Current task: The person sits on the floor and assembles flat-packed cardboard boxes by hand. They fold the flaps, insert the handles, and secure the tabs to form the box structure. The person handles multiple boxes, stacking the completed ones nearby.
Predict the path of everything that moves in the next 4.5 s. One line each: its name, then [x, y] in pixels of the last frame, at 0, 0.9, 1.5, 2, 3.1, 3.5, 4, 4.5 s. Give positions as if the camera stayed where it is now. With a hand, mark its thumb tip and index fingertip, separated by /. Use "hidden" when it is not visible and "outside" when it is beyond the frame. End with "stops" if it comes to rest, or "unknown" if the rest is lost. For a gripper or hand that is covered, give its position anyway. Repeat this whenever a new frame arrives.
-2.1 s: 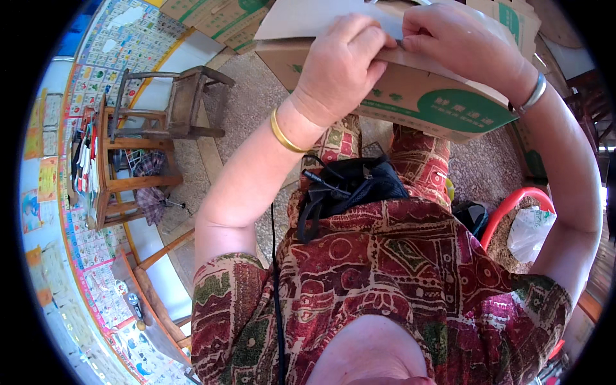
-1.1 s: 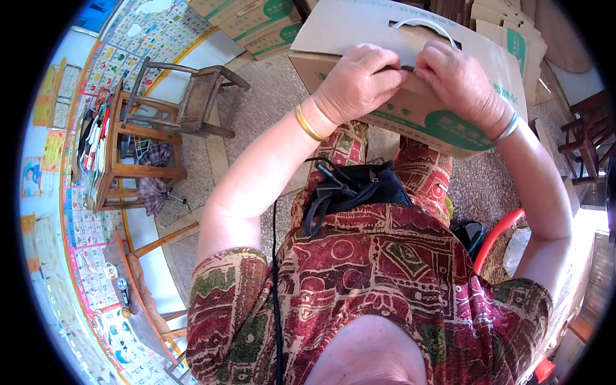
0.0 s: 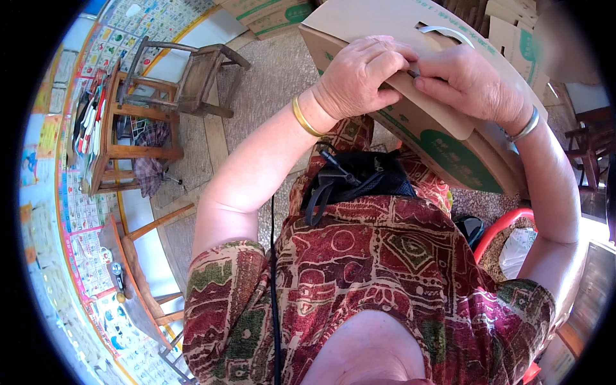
brown cardboard box with green print and white handle: [424, 89] [437, 67] [441, 69] [432, 76] [438, 79] [434, 73] [424, 58] [428, 62]
left hand: [396, 83]/[405, 66] [410, 16]/[411, 1] [422, 32]/[430, 11] [414, 54]/[427, 38] [437, 115]/[433, 103] [440, 97]/[437, 89] [454, 92]/[440, 73] [458, 103]/[445, 93]
right hand: [422, 85]/[424, 79] [421, 10]/[439, 17] [441, 16]/[456, 27] [431, 26]/[453, 32] [461, 133]/[471, 109] [487, 135]/[486, 97] [483, 101]/[479, 77] [466, 114]/[470, 91]

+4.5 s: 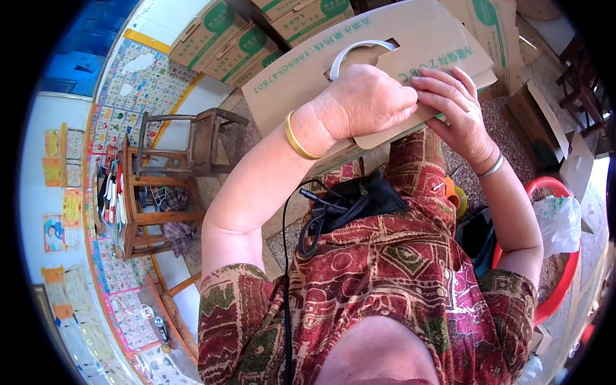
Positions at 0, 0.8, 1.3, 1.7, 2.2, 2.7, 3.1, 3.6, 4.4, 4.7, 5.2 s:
brown cardboard box with green print and white handle: [371, 82] [368, 75] [372, 80] [362, 83] [362, 87] [362, 90] [364, 85] [360, 91] stops
left hand: [410, 109]/[396, 104] [401, 100]/[382, 93] [402, 111]/[384, 109] [397, 100]/[380, 96] [385, 106]/[367, 99] [385, 100]/[364, 96] [387, 94]/[374, 91] [392, 97]/[374, 93] [374, 128]/[357, 108] [367, 150]/[368, 124] [365, 136]/[373, 122]
right hand: [427, 114]/[417, 91] [417, 110]/[410, 97] [419, 129]/[415, 113] [418, 124]/[403, 104] [420, 129]/[403, 112] [409, 136]/[390, 116] [395, 127]/[380, 109] [399, 129]/[382, 118] [400, 106]/[397, 96] [393, 112]/[388, 104] [393, 100]/[394, 92]

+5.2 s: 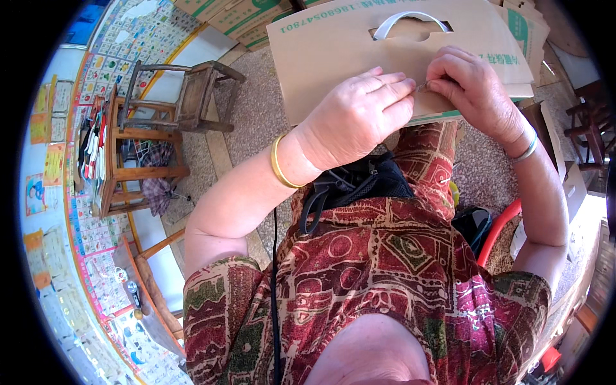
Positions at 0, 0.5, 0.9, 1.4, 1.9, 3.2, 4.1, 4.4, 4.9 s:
left hand: [395, 113]/[409, 100] [403, 117]/[424, 104] [381, 86]/[405, 76] [389, 109]/[400, 86] [388, 102]/[411, 88] [415, 92]/[420, 51] [397, 89]/[409, 51] [398, 93]/[414, 58] [400, 93]/[417, 65]
right hand: [432, 84]/[436, 76] [447, 85]/[446, 74] [440, 70]/[441, 59] [438, 116]/[429, 86] [445, 115]/[427, 92] [432, 89]/[447, 72] [433, 94]/[449, 78] [434, 99]/[452, 84] [439, 66]/[443, 58]

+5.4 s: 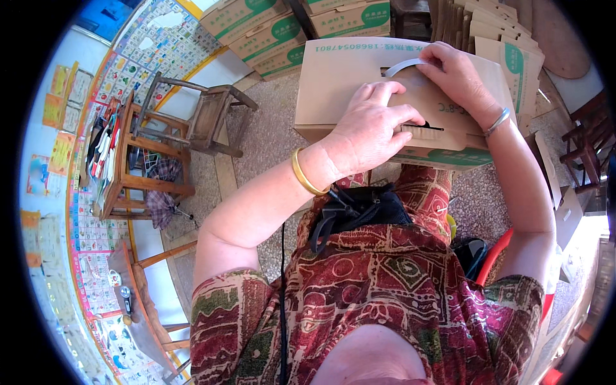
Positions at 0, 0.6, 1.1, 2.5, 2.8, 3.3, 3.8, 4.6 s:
brown cardboard box with green print and white handle: [404, 101] [407, 101] [407, 102] [414, 105] [405, 105] [405, 104] [400, 107] [403, 119]
left hand: [404, 135]/[416, 121] [403, 135]/[416, 123] [399, 144]/[413, 132] [371, 84]/[379, 58] [292, 76]/[282, 56] [276, 76]/[286, 69] [437, 95]/[415, 85] [455, 115]/[433, 130]
right hand: [419, 66]/[423, 57] [442, 70]/[433, 57] [421, 72]/[431, 75] [509, 92]/[509, 72] [516, 129]/[523, 112] [505, 157]/[500, 141] [500, 157]/[509, 131] [425, 185]/[423, 159]

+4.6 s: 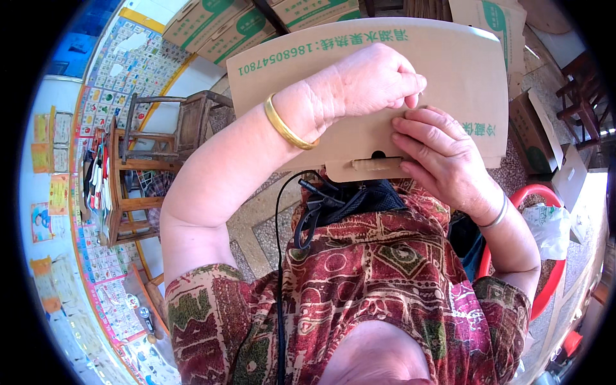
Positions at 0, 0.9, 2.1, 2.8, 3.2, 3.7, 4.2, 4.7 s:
brown cardboard box with green print and white handle: [373, 98] [362, 105] [350, 99] [357, 75] [370, 67] [365, 66] [369, 53] [371, 29]
left hand: [431, 85]/[409, 105] [410, 95]/[387, 116] [349, 90]/[330, 89] [346, 79]/[344, 57] [314, 80]/[304, 33] [310, 136]/[292, 97] [306, 110]/[278, 77] [303, 93]/[261, 53]
right hand: [409, 167]/[402, 139] [378, 175]/[363, 151] [403, 172]/[380, 148] [446, 135]/[437, 120] [486, 100]/[481, 86] [492, 97]/[493, 75] [497, 100]/[500, 75] [518, 67]/[506, 60]

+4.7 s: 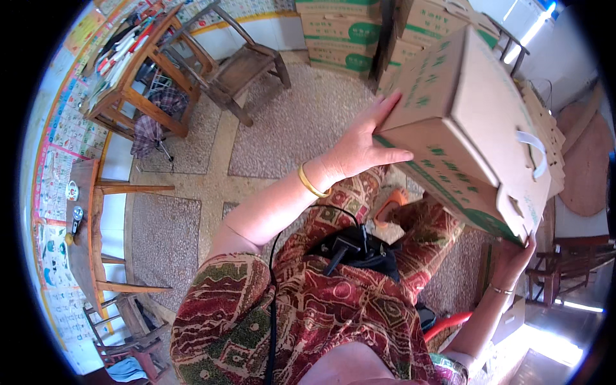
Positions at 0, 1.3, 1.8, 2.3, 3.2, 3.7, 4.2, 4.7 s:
brown cardboard box with green print and white handle: [464, 140] [494, 201] [448, 155] [419, 150] [425, 102] [461, 117] stops
left hand: [407, 160]/[393, 93] [409, 124]/[435, 136] [371, 103]/[387, 115] [315, 67]/[341, 75] [369, 116]/[387, 130] [373, 129]/[374, 132] [405, 130]/[406, 134] [428, 146]/[431, 153]
right hand: [527, 229]/[523, 217] [527, 257]/[524, 247] [529, 238]/[521, 225] [512, 208]/[512, 196] [383, 216]/[389, 172] [420, 210]/[416, 200] [467, 217]/[467, 212] [467, 188]/[472, 182]

